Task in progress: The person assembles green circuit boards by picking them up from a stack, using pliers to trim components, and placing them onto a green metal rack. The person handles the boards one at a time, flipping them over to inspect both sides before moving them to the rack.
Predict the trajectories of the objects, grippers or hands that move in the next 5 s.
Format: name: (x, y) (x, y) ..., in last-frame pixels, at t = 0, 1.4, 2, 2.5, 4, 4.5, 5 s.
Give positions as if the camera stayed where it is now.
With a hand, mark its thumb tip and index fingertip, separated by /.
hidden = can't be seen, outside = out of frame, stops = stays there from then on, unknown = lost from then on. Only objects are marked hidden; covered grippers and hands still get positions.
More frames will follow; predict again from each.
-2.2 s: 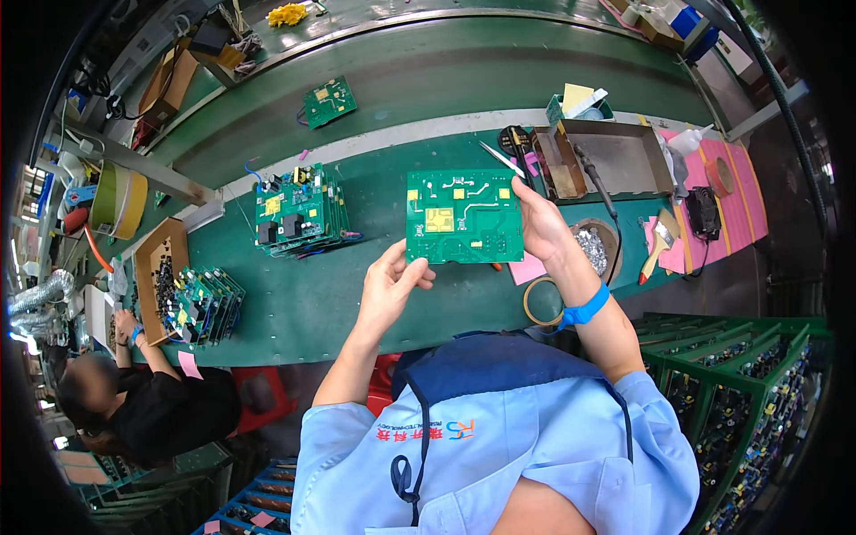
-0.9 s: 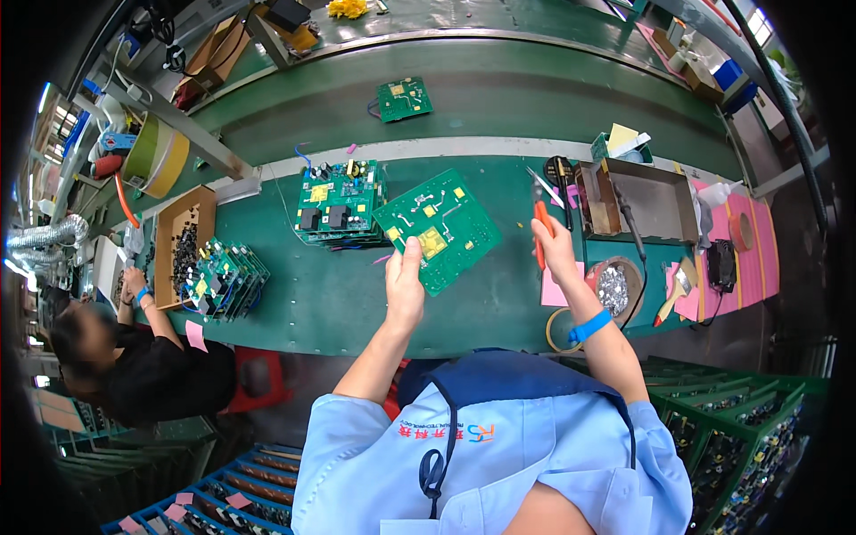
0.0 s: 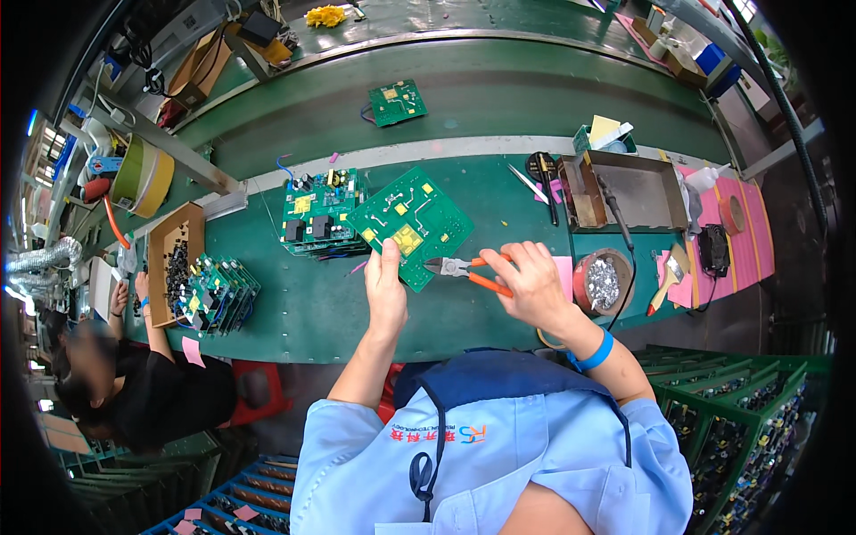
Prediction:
green circuit board: (411, 227) (478, 271) (457, 277) (447, 301) stops
green circuit board: (396, 103) (396, 103) (396, 103) (436, 110) (512, 134) (468, 168) (495, 189)
orange-handled cutting pliers: (471, 270) (522, 224) (522, 224) (522, 224) (512, 224) (550, 189) (495, 185)
left hand: (386, 241)/(402, 226) (427, 292)/(455, 283) (419, 142)/(422, 126) (428, 115)/(416, 116) (430, 187)/(432, 167) (409, 232)/(405, 204) (431, 251)/(426, 221)
right hand: (504, 282)/(488, 254) (508, 237)/(496, 227) (491, 266)/(489, 250) (501, 276)/(504, 253) (512, 240)/(525, 215) (541, 223)/(545, 189) (521, 209)/(520, 169)

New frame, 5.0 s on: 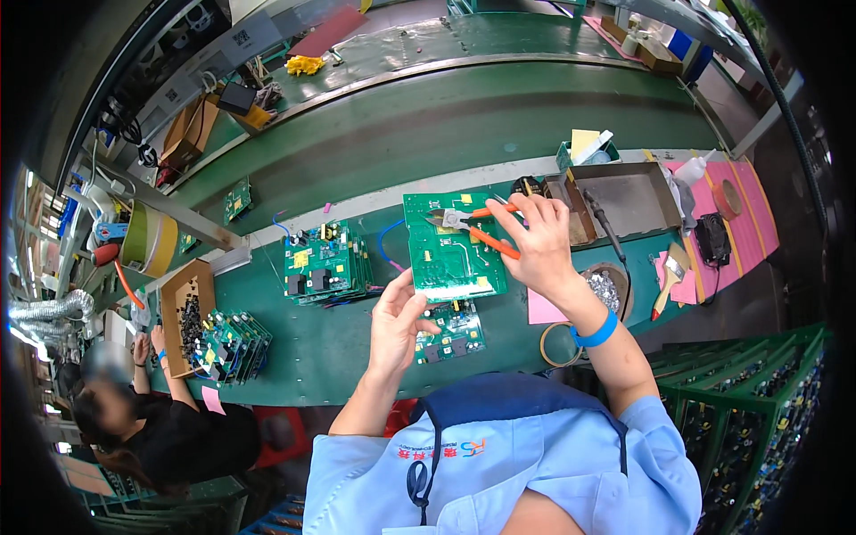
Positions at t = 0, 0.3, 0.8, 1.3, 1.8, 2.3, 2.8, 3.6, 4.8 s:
green circuit board: (453, 245) (458, 250) (453, 256) (452, 253) (460, 258) (463, 265) stops
orange-handled cutting pliers: (475, 223) (473, 228) (545, 207) (517, 263) (526, 262) stops
left hand: (421, 295)/(415, 266) (425, 295)/(421, 269) (416, 301)/(413, 275) (403, 303)/(404, 275) unknown
right hand: (503, 242)/(496, 205) (506, 244)/(495, 212) (533, 219)/(525, 215) (496, 285)/(504, 261) (512, 252)/(491, 247) (508, 259)/(489, 255) (506, 261)/(483, 256) (514, 255)/(481, 256) (513, 258)/(482, 259)

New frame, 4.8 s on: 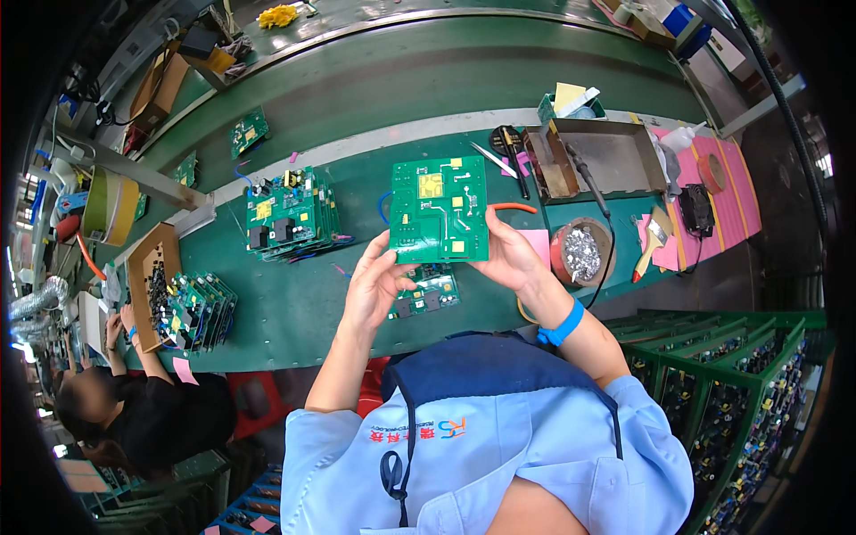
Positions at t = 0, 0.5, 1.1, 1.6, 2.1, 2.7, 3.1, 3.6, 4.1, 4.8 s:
green circuit board: (439, 210) (419, 257) (412, 275) (422, 290) stops
green circuit board: (249, 131) (249, 131) (249, 131) (271, 105) (256, 109) outside (468, 228) (464, 216) (467, 212) (462, 219)
left hand: (391, 251)/(399, 229) (301, 239)/(304, 222) (254, 134)/(250, 139) (251, 153)/(256, 153) (228, 138)/(231, 137) (289, 142)/(307, 131) (374, 204)/(392, 189) (380, 216)/(380, 197) (407, 236)/(408, 209) (415, 246)/(411, 214)
right hand: (492, 204)/(457, 205) (443, 300)/(434, 272) (439, 324)/(427, 295) (425, 317)/(421, 295) (422, 311)/(419, 292) (483, 212)/(475, 207) (513, 194)/(481, 189) (505, 195)/(476, 187) (507, 192)/(480, 185) (510, 196)/(482, 197)

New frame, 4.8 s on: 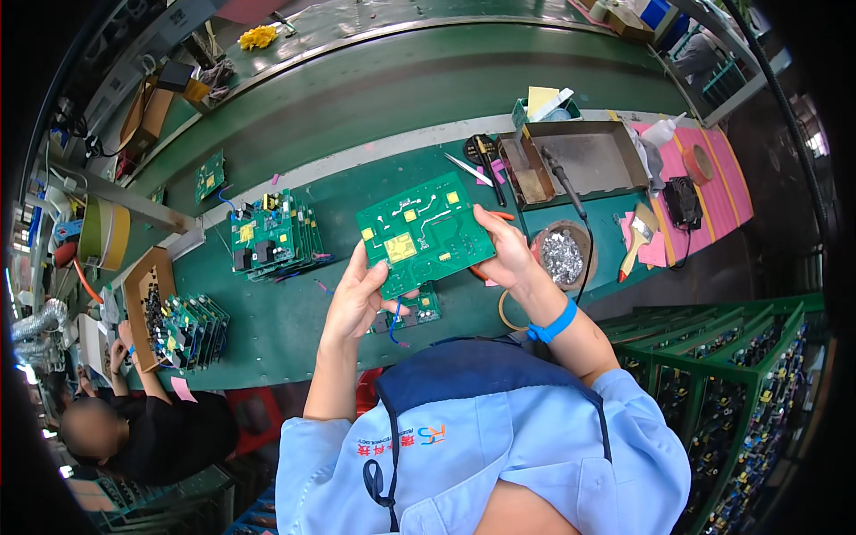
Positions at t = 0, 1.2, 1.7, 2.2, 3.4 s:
green circuit board: (424, 233) (416, 237) (412, 238) (412, 240) (430, 216)
left hand: (385, 261)/(382, 230) (366, 259)/(376, 235) (387, 283)/(371, 236) (385, 285)/(374, 239) (377, 253)/(401, 243)
right hand: (479, 206)/(452, 209) (460, 245)/(440, 211) (457, 249)/(442, 212) (456, 240)/(439, 213) (493, 210)/(464, 198)

